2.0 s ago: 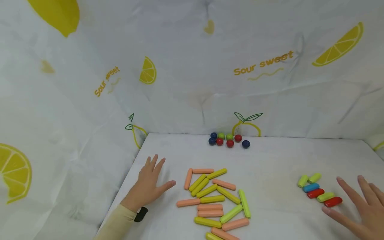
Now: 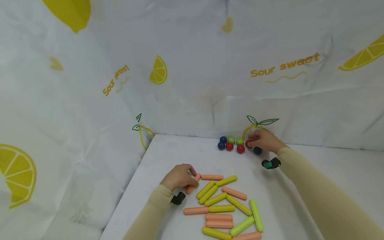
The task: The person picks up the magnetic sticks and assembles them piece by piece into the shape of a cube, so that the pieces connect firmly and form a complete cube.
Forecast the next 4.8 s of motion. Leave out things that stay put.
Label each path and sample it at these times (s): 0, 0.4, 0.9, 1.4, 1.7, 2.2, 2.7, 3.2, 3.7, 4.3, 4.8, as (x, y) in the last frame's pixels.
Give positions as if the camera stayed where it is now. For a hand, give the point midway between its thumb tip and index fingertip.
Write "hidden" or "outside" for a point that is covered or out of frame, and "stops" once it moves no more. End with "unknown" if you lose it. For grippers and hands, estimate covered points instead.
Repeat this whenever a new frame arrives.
peach magnetic stick: (193, 184) (192, 183) (195, 179) (210, 182) (215, 187) (222, 190) (252, 178) (267, 169) (268, 170) stops
red magnetic ball: (249, 143) (249, 144) (247, 151) (234, 178) (232, 185) (236, 189) (266, 179) (285, 172) stops
red magnetic ball: (241, 149) (241, 149) (241, 149) (241, 149) (241, 149) (241, 149) (241, 149) (241, 149) (244, 151) (247, 159) (253, 160)
left hand: (201, 183) (199, 181) (202, 180) (217, 186) (222, 189) (230, 193) (256, 181) (247, 152) (248, 153) (256, 162) (262, 163)
right hand: (253, 142) (254, 143) (250, 153) (238, 180) (236, 186) (238, 187) (259, 180) (278, 176) (280, 177) (280, 179) (280, 180)

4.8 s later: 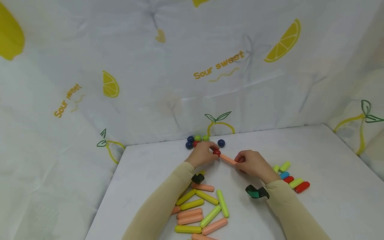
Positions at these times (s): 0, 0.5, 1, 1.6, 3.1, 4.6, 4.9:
red magnetic ball: (241, 160) (243, 179) stops
red magnetic ball: (217, 153) (228, 153) (228, 153) (228, 154) (231, 153) stops
peach magnetic stick: (203, 187) (203, 187) (203, 187) (208, 184) (220, 154) stops
peach magnetic stick: hidden hidden hidden hidden hidden (197, 172) (217, 173)
left hand: (224, 154) (233, 152) (213, 180) (215, 187) (226, 155) (204, 174) (222, 175)

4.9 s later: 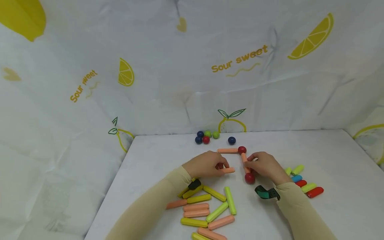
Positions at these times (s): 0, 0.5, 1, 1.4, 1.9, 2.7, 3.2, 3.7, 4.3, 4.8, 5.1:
peach magnetic stick: (226, 171) (234, 178) (237, 179) (233, 180) stops
peach magnetic stick: (176, 204) (176, 204) (176, 204) (176, 204) (176, 204) (177, 204) (177, 204) (197, 166) (205, 165) (216, 165) (218, 160)
green magnetic ball: (216, 135) (216, 135) (216, 135) (216, 135) (216, 135) (215, 135) (215, 135) (213, 141) (217, 160) (229, 163) (236, 158)
left hand: (231, 172) (239, 181) (241, 181) (228, 169) (193, 185) (188, 205) (184, 207) (204, 168) (213, 167) (220, 160) (211, 133)
right hand: (252, 165) (252, 165) (253, 165) (254, 165) (253, 164) (220, 134) (217, 135) (214, 142) (215, 160) (224, 167) (231, 160)

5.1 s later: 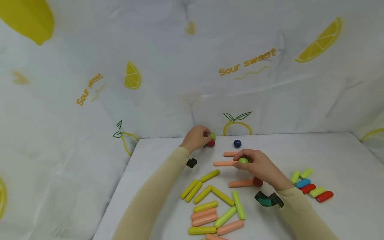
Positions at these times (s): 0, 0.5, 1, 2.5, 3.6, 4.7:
peach magnetic stick: (225, 163) (227, 161) (230, 159) (234, 166) (221, 167) (220, 167)
green magnetic ball: (243, 161) (245, 160) (248, 159) (244, 153) (219, 154) (219, 154)
green magnetic ball: (212, 137) (213, 136) (214, 134) (222, 177) (221, 179) (220, 184)
left hand: (216, 137) (218, 138) (222, 136) (232, 179) (227, 172) (227, 172)
right hand: (238, 164) (240, 161) (241, 160) (246, 153) (224, 152) (236, 179)

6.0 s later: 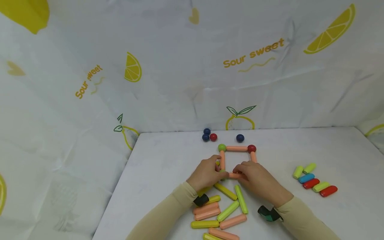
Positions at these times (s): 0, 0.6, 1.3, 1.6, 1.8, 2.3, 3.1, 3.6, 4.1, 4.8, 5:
long lime-green magnetic stick: (241, 199) (241, 199) (243, 203) (247, 204) (249, 199) (222, 171) (216, 170) (232, 162) (236, 159) stops
short lime-green magnetic stick: (310, 168) (310, 168) (310, 168) (312, 169) (312, 165) (249, 161) (235, 166) (244, 153) stops
left hand: (230, 166) (224, 166) (247, 199) (251, 202) (252, 200) (225, 173) (221, 171) (235, 166) (241, 164) stops
right hand: (240, 178) (240, 175) (316, 167) (318, 171) (317, 167) (255, 163) (239, 168) (250, 153) stops

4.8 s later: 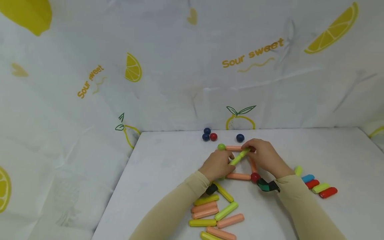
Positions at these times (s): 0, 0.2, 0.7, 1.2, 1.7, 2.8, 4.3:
peach magnetic stick: (253, 165) (253, 165) (253, 165) (251, 162) (243, 162) stops
red magnetic ball: (255, 177) (255, 177) (255, 177) (254, 177) (247, 177) hidden (246, 181)
red magnetic ball: (251, 149) (251, 149) (251, 149) (250, 148) (242, 148) stops
peach magnetic stick: (238, 176) (238, 176) (238, 176) (237, 176) (229, 176) hidden (229, 180)
green magnetic ball: (221, 147) (221, 147) (221, 147) (220, 148) (213, 148) stops
long lime-green magnetic stick: (235, 161) (235, 161) (235, 163) (228, 166) (220, 167) stops
short lime-green magnetic stick: (244, 153) (243, 153) (243, 156) (243, 154) (236, 155) stops
yellow magnetic stick: (210, 168) (210, 168) (210, 168) (210, 168) (206, 166) (196, 168) (193, 173)
left hand: (239, 164) (238, 165) (237, 164) (204, 168) (207, 174) (213, 182) (209, 210)
right hand: (250, 153) (250, 153) (249, 151) (258, 154) (250, 154) (220, 175) (231, 223)

